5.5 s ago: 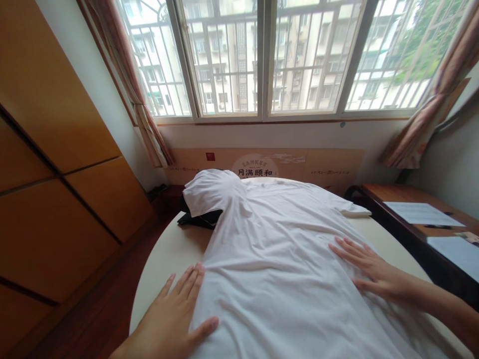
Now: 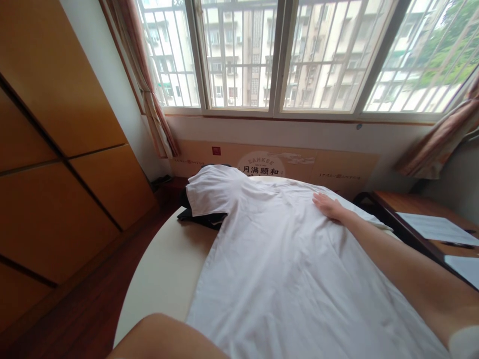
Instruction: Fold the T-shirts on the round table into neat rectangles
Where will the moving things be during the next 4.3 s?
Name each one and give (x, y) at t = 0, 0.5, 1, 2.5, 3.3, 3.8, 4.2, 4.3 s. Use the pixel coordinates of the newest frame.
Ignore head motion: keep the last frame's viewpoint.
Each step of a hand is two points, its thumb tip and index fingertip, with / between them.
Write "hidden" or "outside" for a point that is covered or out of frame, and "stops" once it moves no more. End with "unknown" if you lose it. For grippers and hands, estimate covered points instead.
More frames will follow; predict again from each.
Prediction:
white T-shirt: (288, 259) (284, 260) (289, 253) (281, 252) (284, 255) stops
right hand: (314, 198)/(312, 194) (322, 203)/(318, 197) (323, 203)/(319, 198) (288, 196)/(290, 190) (309, 193)/(314, 190) (333, 211)/(350, 210) (307, 221)/(306, 208) (306, 224)/(304, 211)

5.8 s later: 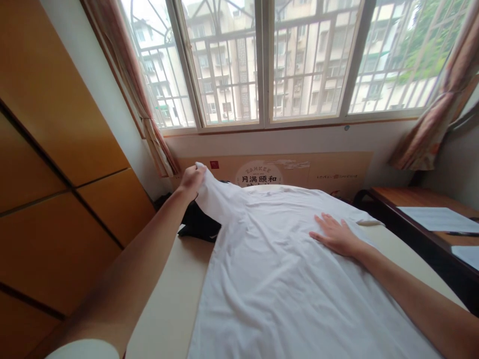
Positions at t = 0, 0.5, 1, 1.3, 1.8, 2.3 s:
white T-shirt: (284, 263) (298, 265) (298, 267) (298, 269) stops
left hand: (206, 170)/(206, 173) (274, 181)/(274, 183) unknown
right hand: (311, 233)/(316, 218) (311, 231)/(316, 217) (311, 231)/(314, 216) (281, 236)/(277, 219) stops

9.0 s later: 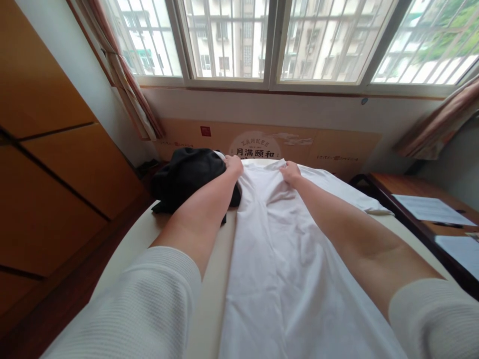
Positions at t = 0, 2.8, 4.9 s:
white T-shirt: (293, 249) (317, 279) (333, 289)
right hand: (281, 170)/(281, 169) (256, 266)/(240, 246) outside

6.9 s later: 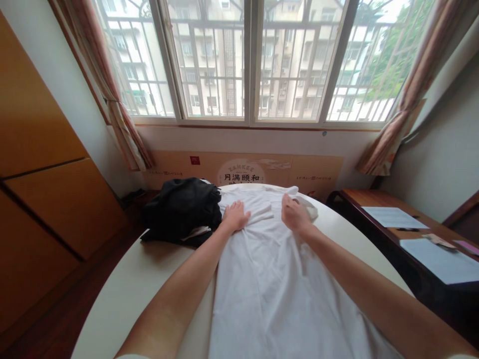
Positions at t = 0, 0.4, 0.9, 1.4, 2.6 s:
left hand: (249, 212)/(244, 203) (254, 201)/(252, 198) unknown
right hand: (287, 209)/(283, 202) (259, 230)/(256, 230) (257, 234)/(252, 232) (265, 199)/(261, 195) (283, 229)/(290, 234)

